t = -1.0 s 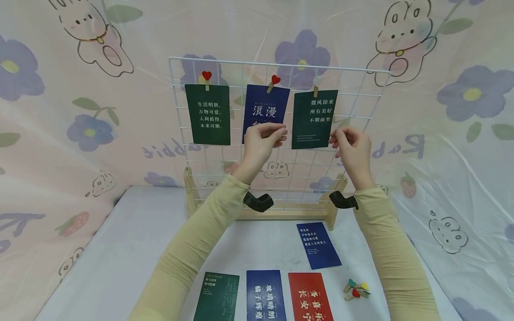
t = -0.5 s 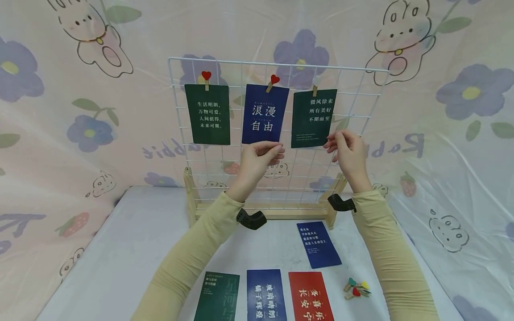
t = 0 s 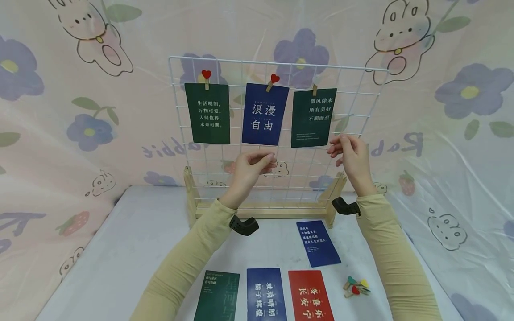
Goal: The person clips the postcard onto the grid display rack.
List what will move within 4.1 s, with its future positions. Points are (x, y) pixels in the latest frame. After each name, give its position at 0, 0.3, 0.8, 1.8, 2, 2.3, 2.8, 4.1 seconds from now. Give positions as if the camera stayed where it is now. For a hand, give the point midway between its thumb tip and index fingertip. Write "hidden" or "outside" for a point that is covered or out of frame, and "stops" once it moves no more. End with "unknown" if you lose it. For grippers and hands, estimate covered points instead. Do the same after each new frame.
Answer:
left hand: (276, 155) (274, 158) (276, 166) (282, 212) (282, 219) (284, 223) (289, 226) (301, 232)
right hand: (340, 138) (334, 139) (342, 148) (348, 212) (348, 223) (349, 234) (354, 251) (362, 268)

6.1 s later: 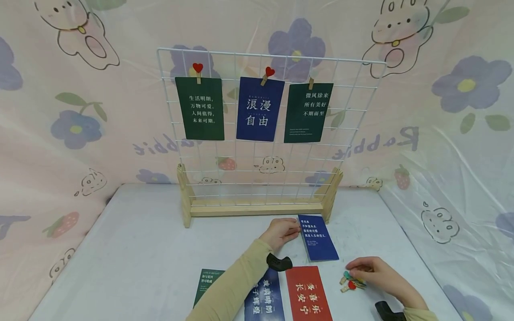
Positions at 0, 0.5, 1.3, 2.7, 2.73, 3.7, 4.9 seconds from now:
blue postcard with small white text: (318, 238) (319, 239) (320, 239) (313, 240) (313, 240) (310, 238) (309, 218)
teal heart clothespin: (346, 276) (346, 276) (346, 277) (345, 262) (345, 262) (342, 248) (351, 219)
left hand: (301, 224) (304, 226) (306, 228) (299, 227) (299, 227) (297, 224) (295, 204)
right hand: (352, 273) (351, 275) (351, 276) (352, 261) (352, 261) (348, 246) (354, 214)

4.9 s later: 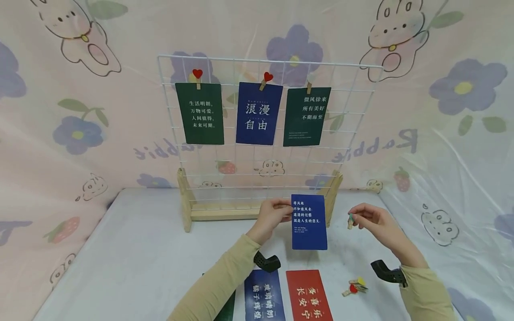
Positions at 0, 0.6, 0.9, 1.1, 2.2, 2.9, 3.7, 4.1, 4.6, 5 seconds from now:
blue postcard with small white text: (309, 221) (313, 204) (318, 194) (320, 188) (331, 154) (337, 135) (344, 121) stops
teal heart clothespin: (351, 221) (345, 202) (342, 191) (342, 185) (353, 139) (358, 112) (369, 92) (370, 88) (366, 87) (365, 87)
left hand: (295, 207) (300, 191) (305, 181) (307, 175) (319, 140) (325, 120) (331, 105) stops
right hand: (354, 216) (349, 199) (346, 187) (348, 180) (361, 135) (366, 105) (381, 83) (381, 79) (378, 78) (374, 78)

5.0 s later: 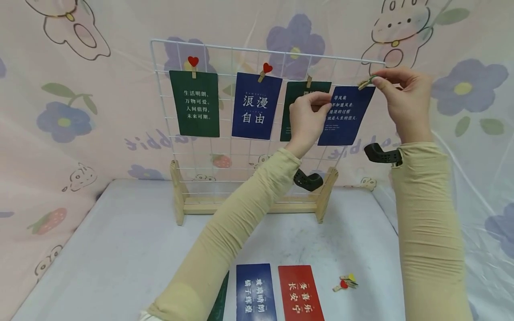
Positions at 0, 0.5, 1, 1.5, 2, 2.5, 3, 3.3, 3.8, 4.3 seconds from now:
left hand: (335, 98) (334, 98) (334, 99) (331, 102) (326, 109) (308, 133) (281, 166) (268, 178) (241, 195) (218, 226)
right hand: (377, 74) (371, 74) (374, 73) (383, 86) (373, 106) (361, 128) (354, 161) (351, 176) (346, 196) (343, 219)

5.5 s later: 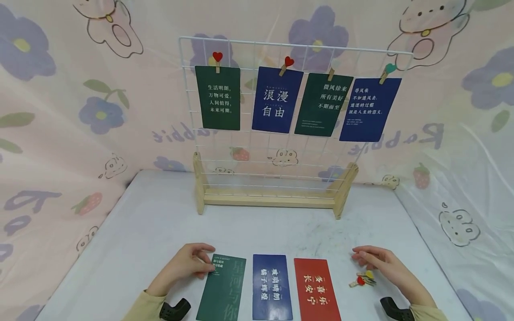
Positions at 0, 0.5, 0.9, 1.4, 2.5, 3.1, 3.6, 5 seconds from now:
green postcard with faint large lettering: (222, 288) (223, 289) (224, 288) (224, 287) (225, 266) (232, 257) (231, 252) (231, 236)
yellow heart clothespin: (368, 274) (368, 274) (368, 274) (368, 274) (368, 274) (366, 273) (364, 270) (321, 225)
left hand: (216, 260) (217, 263) (217, 263) (217, 264) (212, 246) (216, 239) (217, 236) (214, 222)
right hand: (359, 252) (363, 254) (367, 256) (370, 256) (373, 270) (372, 275) (372, 273) (326, 225)

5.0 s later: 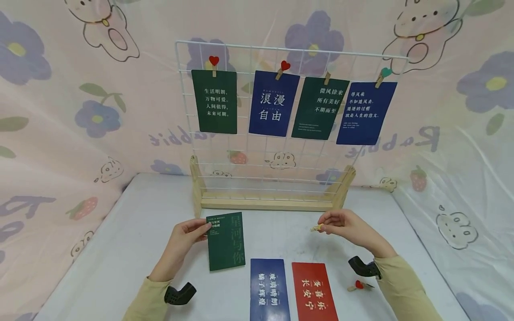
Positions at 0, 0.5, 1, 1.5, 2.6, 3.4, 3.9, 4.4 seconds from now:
green postcard with faint large lettering: (226, 241) (227, 235) (229, 227) (227, 215) (223, 186) (223, 176) (222, 171) (222, 170)
yellow heart clothespin: (318, 228) (305, 215) (294, 204) (277, 193) (252, 164) (237, 154) (229, 148) (225, 147)
left hand: (211, 226) (213, 219) (214, 210) (211, 198) (209, 171) (208, 159) (207, 156) (207, 154)
right hand: (324, 229) (309, 214) (297, 202) (280, 191) (255, 162) (240, 151) (233, 144) (229, 142)

